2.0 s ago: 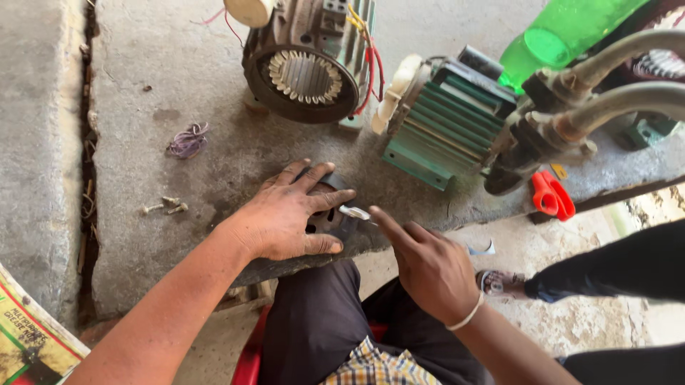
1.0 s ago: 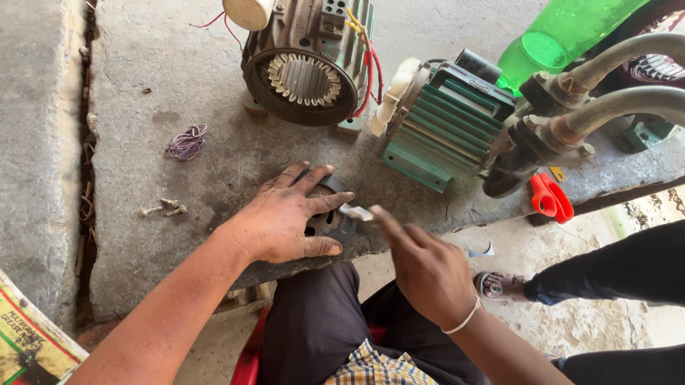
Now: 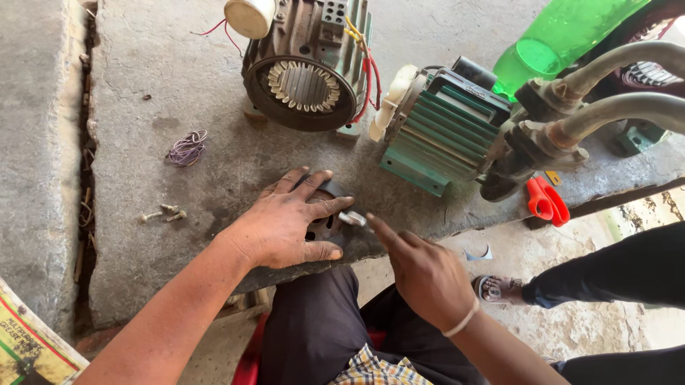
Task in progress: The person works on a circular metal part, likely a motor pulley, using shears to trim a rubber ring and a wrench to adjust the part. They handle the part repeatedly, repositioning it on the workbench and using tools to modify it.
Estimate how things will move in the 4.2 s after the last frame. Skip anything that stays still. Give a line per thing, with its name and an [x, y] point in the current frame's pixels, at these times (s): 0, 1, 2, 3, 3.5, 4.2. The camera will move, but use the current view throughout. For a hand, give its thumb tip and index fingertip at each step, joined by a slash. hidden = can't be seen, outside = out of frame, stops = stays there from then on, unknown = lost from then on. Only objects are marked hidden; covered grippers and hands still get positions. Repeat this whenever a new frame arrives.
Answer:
round metal plate with black rubber ring: [315, 220] [315, 219] [305, 210] [277, 155] [307, 205] [316, 214]
silver open-end wrench: [370, 228] [369, 228] [471, 285] [469, 292] [459, 290] [399, 258]
left hand: [341, 260]/[348, 199] [340, 260]/[348, 198] [338, 260]/[330, 227] [256, 159]/[255, 140] [305, 247]/[319, 233] [335, 260]/[345, 237]
right hand: [390, 251]/[376, 208] [388, 254]/[374, 211] [463, 297]/[477, 274] [462, 309]/[477, 288] [454, 302]/[466, 278] [403, 275]/[401, 241]

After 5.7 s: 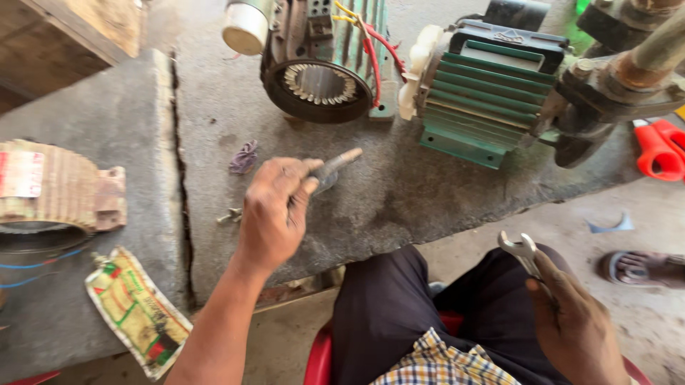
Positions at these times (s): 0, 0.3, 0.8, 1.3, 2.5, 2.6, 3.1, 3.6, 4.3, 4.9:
round metal plate with black rubber ring: [325, 173] [308, 173] [363, 206] [370, 212] [376, 214] stops
silver open-end wrench: [534, 269] [528, 270] [525, 267] [471, 251] [431, 252] [446, 249] [432, 252] [439, 254] [446, 251] [449, 253]
left hand: [315, 182]/[317, 164] [295, 175]/[295, 162] [380, 247]/[389, 227] [392, 251]/[398, 234] [399, 254]/[414, 217] stops
right hand: [530, 284]/[538, 253] [526, 286]/[534, 252] [523, 284]/[526, 248] [476, 271]/[472, 236] [447, 271]/[431, 232] [448, 271]/[433, 233] [451, 273]/[432, 234] [450, 272]/[434, 234] [451, 269]/[441, 231] [452, 269]/[434, 231]

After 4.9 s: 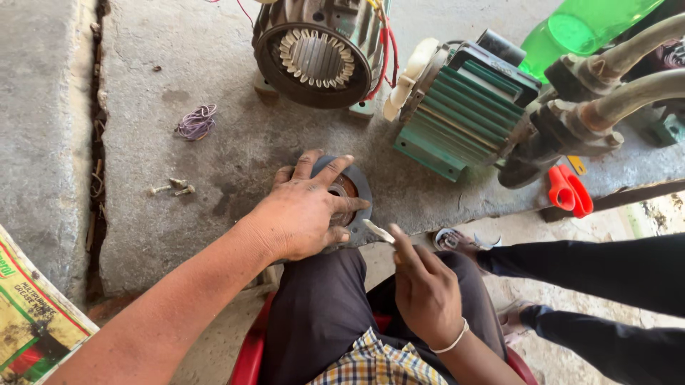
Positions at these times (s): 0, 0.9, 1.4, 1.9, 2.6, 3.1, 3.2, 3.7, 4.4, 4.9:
round metal plate with black rubber ring: [330, 199] [328, 197] [329, 197] [319, 193] [276, 128] [281, 172] [293, 186] [286, 201] [288, 203] [329, 224]
silver open-end wrench: [394, 243] [377, 240] [420, 241] [460, 270] [463, 273] [454, 273] [455, 272] [454, 275] [454, 274] [461, 265]
left hand: [346, 240]/[364, 205] [346, 239]/[363, 203] [336, 240]/[363, 211] [348, 248]/[349, 212] [261, 116]/[254, 100] [270, 206]/[271, 195] [278, 239]/[288, 220] [293, 247]/[284, 220] [280, 184]/[277, 169] [316, 258]/[327, 246]
right hand: [393, 258]/[384, 221] [386, 260]/[382, 221] [415, 258]/[422, 225] [453, 279]/[467, 252] [454, 280]/[472, 253] [447, 283]/[461, 258] [448, 283]/[462, 256] [445, 286]/[460, 258] [446, 287]/[462, 261] [453, 277]/[468, 250]

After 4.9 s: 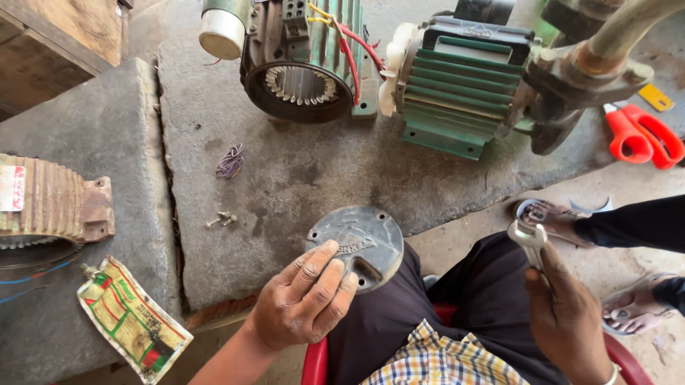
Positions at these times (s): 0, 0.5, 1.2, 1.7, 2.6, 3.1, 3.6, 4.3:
round metal plate with black rubber ring: [354, 249] [339, 232] [361, 236] [370, 234] [378, 237] stops
silver open-end wrench: [537, 262] [542, 272] [537, 262] [464, 222] [413, 213] [424, 206] [422, 206] [415, 210]
left hand: [350, 281]/[355, 270] [330, 217]/[335, 201] [387, 204]/[388, 197] [390, 199]/[395, 188] [386, 198]/[393, 193] stops
right hand: [529, 278]/[544, 244] [534, 286]/[550, 249] [528, 273]/[544, 237] [471, 242]/[465, 200] [440, 232]/[415, 191] [442, 231]/[418, 192] [443, 230]/[420, 189] [440, 228]/[413, 188]

